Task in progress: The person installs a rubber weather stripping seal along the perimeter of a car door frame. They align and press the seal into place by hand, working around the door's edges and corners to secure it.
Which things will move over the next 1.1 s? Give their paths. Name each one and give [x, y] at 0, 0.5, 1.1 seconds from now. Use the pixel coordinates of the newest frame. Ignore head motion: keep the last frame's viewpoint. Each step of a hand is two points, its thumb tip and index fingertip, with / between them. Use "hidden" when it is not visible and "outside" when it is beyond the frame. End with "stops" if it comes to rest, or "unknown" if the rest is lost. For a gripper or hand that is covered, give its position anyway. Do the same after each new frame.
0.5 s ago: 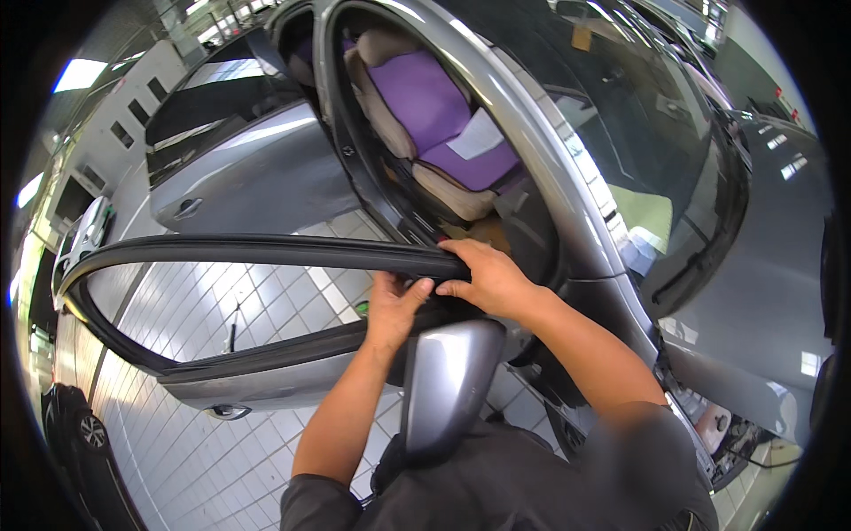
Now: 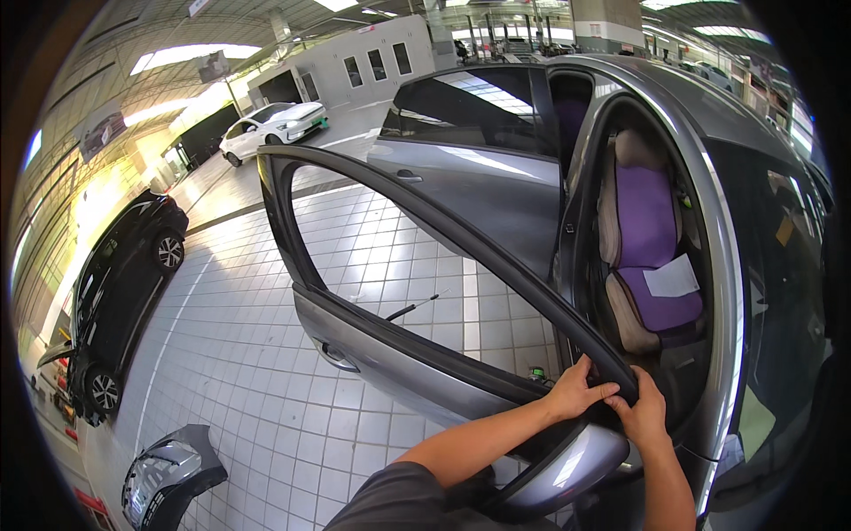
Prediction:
black rubber door window seal: [445, 223] [449, 222] [512, 250]
left hand: [615, 389]/[608, 359] [602, 416]/[597, 375] [602, 398]/[591, 349]
right hand: [607, 404]/[634, 367] [614, 422]/[641, 376] [621, 398]/[648, 366]

